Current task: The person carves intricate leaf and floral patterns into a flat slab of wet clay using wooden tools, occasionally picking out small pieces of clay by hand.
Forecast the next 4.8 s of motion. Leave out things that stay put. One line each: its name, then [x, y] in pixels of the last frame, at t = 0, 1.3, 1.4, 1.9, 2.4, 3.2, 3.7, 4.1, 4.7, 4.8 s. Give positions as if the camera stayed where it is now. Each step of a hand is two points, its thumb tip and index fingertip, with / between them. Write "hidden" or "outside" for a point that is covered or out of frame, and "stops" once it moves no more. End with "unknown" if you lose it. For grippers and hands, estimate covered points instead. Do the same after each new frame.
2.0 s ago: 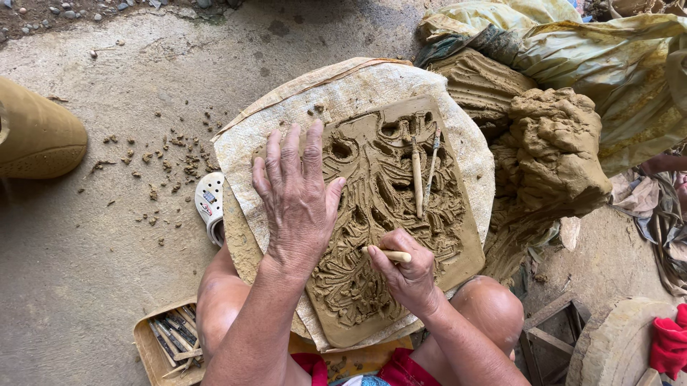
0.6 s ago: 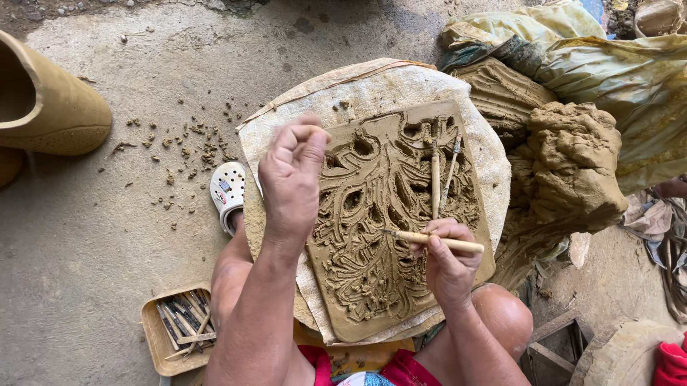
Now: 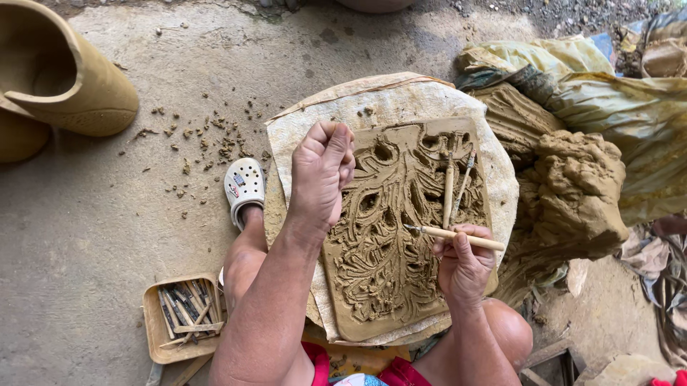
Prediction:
slim wooden carving tool: [457, 237] [408, 270] [407, 269] [399, 268] [394, 273] [395, 277] [416, 276] [406, 273] [400, 270] [400, 270]
left hand: [344, 131]/[350, 138] [374, 187]/[353, 142] [374, 188]/[353, 144] [375, 191]/[354, 144] stops
right hand: [460, 237]/[460, 232] [390, 261]/[399, 257] [389, 261]/[398, 256] [383, 258]/[389, 256] [379, 264]/[385, 262] [380, 273]/[384, 269] [401, 268]/[404, 267] [392, 266]/[394, 263] [385, 264]/[389, 261] [385, 264]/[389, 260]

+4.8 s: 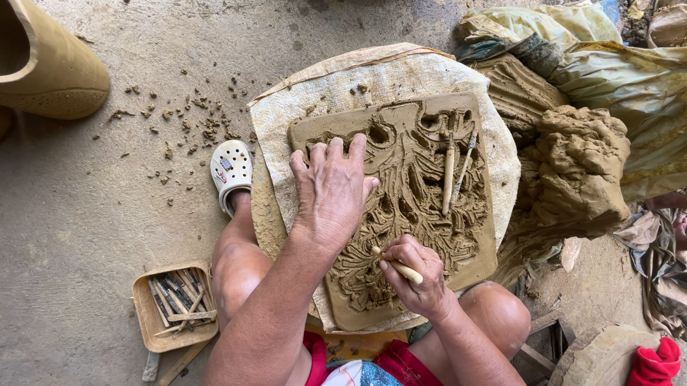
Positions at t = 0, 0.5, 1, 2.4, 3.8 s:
slim wooden carving tool: [398, 266] [402, 265] [413, 263] [464, 247] [402, 273]
left hand: [374, 185]/[355, 136] [375, 184]/[356, 135] [374, 185]/[356, 136] [409, 219]/[397, 215] [365, 156]/[345, 98]
right hand: [383, 259]/[387, 256] [386, 258]/[391, 255] [390, 252]/[399, 251] [451, 252]/[448, 239] [380, 264]/[387, 264]

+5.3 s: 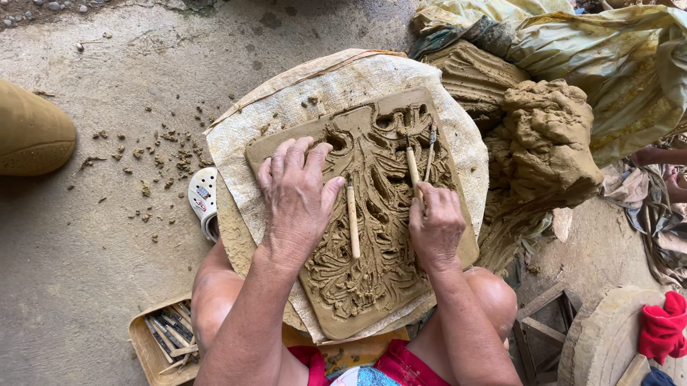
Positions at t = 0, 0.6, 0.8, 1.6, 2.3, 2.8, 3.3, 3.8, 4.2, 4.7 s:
wooden carving tool with dark metal blade: [414, 174] [402, 217] [406, 220] [393, 285] [373, 286] [363, 280] [358, 290] [408, 276] [420, 286] [369, 282]
left hand: [343, 185]/[324, 146] [371, 203]/[361, 168] [371, 197]/[373, 174] [331, 163]/[320, 140] [333, 166]/[322, 141] [338, 168]/[325, 141] [337, 168]/[325, 144] [370, 199]/[361, 168] [366, 199]/[363, 201] [326, 164]/[279, 108]
right hand: [417, 194]/[421, 183] [430, 234]/[442, 225] [435, 240]/[448, 224] [378, 282]/[384, 275] [363, 279]/[368, 275] [353, 273]/[356, 271] [350, 285]/[350, 282] [390, 272]/[401, 272] [397, 282]/[408, 280] [357, 272]/[365, 275]

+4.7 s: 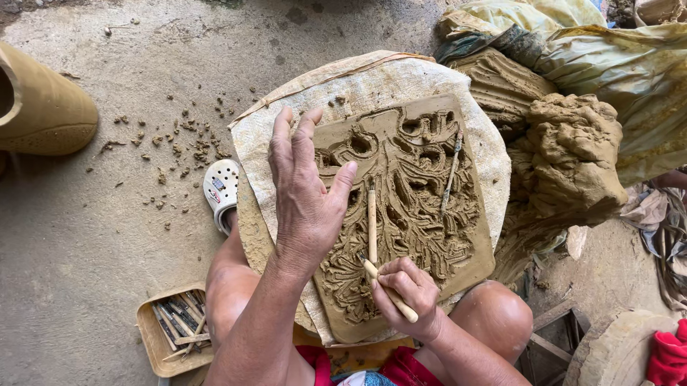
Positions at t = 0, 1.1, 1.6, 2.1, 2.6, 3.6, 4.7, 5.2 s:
slim wooden carving tool: [372, 222] [372, 222] [372, 222] [372, 222] [372, 222] [439, 219] [426, 228] [455, 232]
wooden carving tool with dark metal blade: [389, 289] [390, 280] [430, 261] [466, 217] [435, 185] [427, 183] stops
left hand: [354, 168]/[314, 108] [363, 173]/[330, 117] [401, 223]/[401, 220] [343, 157]/[329, 132] [340, 154]/[337, 141] [335, 262]/[316, 208] [367, 227]/[347, 205] [397, 220]/[387, 217]
right hand: [375, 278]/[384, 282] [377, 266]/[385, 271] [415, 271]/[429, 262] [467, 227]/[472, 211] [453, 212]/[458, 199] [429, 227]/[428, 209] [426, 236]/[431, 220] [462, 242]/[467, 208]

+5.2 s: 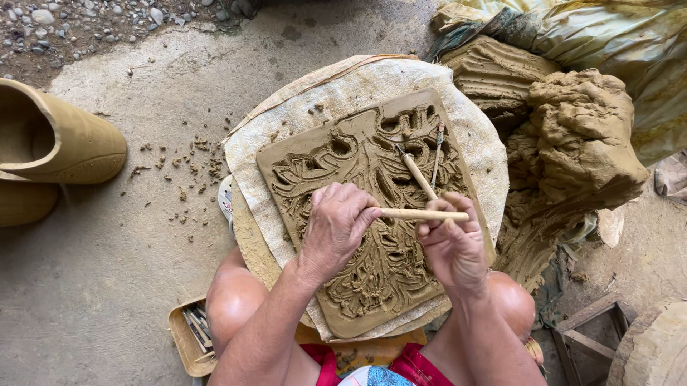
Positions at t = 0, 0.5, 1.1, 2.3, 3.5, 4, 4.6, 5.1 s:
slim wooden carving tool: [421, 214] [400, 227] [337, 280] [394, 264] outside outside [435, 333] [370, 264]
left hand: [381, 213]/[373, 212] [383, 218]/[373, 218] [285, 156]/[276, 137] [294, 204]/[264, 171] [327, 295]/[313, 243] [342, 311]/[325, 264] [348, 214]/[336, 214] [352, 173]/[342, 188]
right hand: [447, 229]/[450, 195] [437, 236]/[426, 218] [377, 264]/[372, 252] [403, 265]/[392, 259] [454, 328]/[451, 306] [455, 325]/[454, 310] [398, 266]/[396, 260] [394, 263]/[393, 263]

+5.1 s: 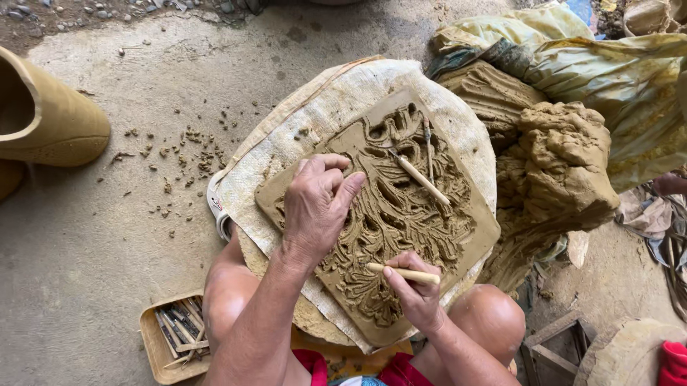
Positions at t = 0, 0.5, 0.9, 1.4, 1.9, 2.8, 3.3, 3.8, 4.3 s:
slim wooden carving tool: [403, 272] [400, 274] [401, 273] [396, 276] [401, 274] [398, 280] [392, 291] [391, 281] [427, 255]
left hand: [360, 177]/[347, 191] [354, 176]/[349, 166] [355, 179]/[349, 168] [355, 178]/[348, 166] [358, 181]/[350, 169] [356, 179]/[349, 168] [357, 180]/[349, 168] [359, 186]/[351, 173] [387, 236]/[379, 221]
right hand: [389, 268]/[388, 268] [385, 269]/[385, 270] [385, 268]/[386, 268] [379, 273]/[382, 274] [384, 269]/[386, 268] [382, 276]/[383, 275] [374, 282]/[376, 277] [375, 277]/[374, 274] [413, 259]/[415, 246]

